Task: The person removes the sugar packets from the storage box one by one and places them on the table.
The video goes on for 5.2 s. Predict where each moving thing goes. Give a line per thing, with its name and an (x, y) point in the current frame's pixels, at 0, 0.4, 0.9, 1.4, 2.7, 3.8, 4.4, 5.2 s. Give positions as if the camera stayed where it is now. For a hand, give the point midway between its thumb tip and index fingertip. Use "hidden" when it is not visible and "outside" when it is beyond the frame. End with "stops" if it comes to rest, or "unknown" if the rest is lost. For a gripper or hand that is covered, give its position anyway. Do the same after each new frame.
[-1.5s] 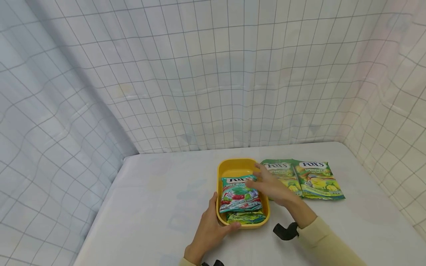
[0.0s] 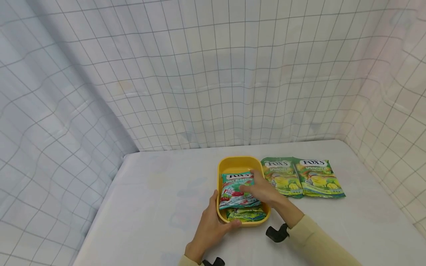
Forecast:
teal Fox's Mint Blossom candy packet: (240, 191) (240, 190) (240, 190) (240, 190) (240, 185) (258, 181) (276, 181) (291, 183)
right hand: (239, 178) (239, 178) (236, 178) (235, 177) (236, 176) (257, 171) (275, 172) (289, 175)

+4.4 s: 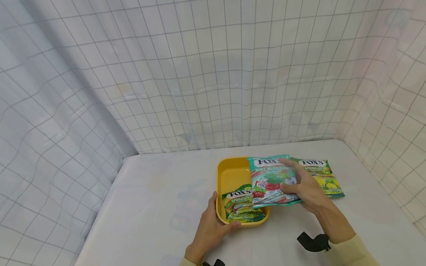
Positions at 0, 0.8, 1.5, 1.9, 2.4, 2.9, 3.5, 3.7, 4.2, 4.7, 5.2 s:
teal Fox's Mint Blossom candy packet: (274, 181) (289, 182) (296, 192) (297, 200) (293, 208) (291, 211) (290, 212) stops
right hand: (273, 172) (287, 176) (295, 184) (295, 193) (291, 201) (289, 205) (289, 207) (289, 206) (295, 202) (295, 191) (287, 186)

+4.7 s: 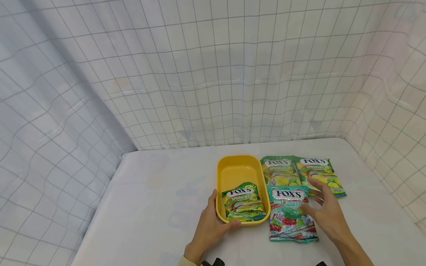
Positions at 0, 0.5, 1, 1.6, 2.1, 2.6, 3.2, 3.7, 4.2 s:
right hand: (296, 191) (289, 186) (281, 181) (270, 177) (262, 176) (257, 175) (245, 176) (242, 177) (238, 181)

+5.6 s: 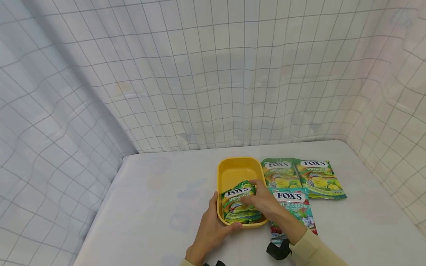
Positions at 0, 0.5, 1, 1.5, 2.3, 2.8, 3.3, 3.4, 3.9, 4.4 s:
green Fox's Spring Tea candy packet: (242, 202) (241, 202) (241, 201) (242, 200) (246, 193) (255, 190) (267, 188) (269, 188) (282, 187) (297, 188)
right hand: (238, 189) (235, 192) (232, 195) (233, 194) (242, 185) (252, 181) (264, 179) (267, 179) (280, 177) (294, 176)

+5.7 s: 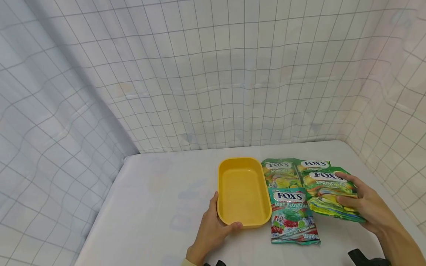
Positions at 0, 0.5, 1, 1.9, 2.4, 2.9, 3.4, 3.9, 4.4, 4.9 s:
green Fox's Spring Tea candy packet: (331, 194) (338, 198) (337, 205) (333, 214) (334, 215) stops
right hand: (327, 183) (334, 187) (333, 195) (327, 203) (327, 205) (327, 205) (332, 204) (334, 200) (333, 193) (323, 188)

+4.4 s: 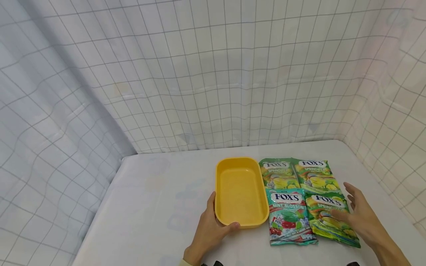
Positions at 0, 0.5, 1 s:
right hand: (330, 193) (320, 188) (310, 186)

